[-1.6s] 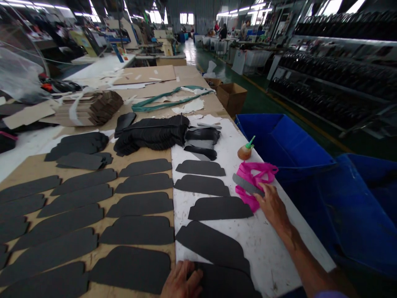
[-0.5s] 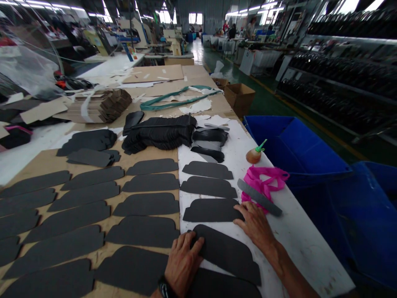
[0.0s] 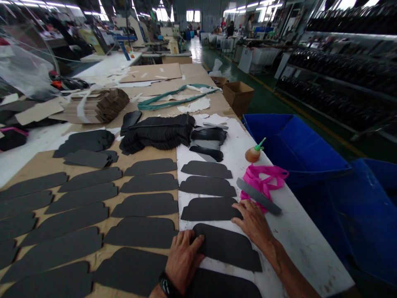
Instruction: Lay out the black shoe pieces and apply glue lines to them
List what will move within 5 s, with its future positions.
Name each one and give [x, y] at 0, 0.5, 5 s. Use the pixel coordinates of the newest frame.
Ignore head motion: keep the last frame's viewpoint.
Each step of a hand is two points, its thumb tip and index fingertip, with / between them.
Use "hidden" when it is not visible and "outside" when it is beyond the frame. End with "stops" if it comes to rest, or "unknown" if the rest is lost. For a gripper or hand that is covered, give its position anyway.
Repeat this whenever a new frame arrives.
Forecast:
black shoe piece: [226, 246] [225, 243] [221, 252]
black shoe piece: [132, 271] [132, 271] [142, 285]
left hand: [200, 254]/[204, 237] [200, 253]/[204, 237] outside/[115, 290]
right hand: [235, 217]/[232, 206] [253, 247]/[249, 233] unknown

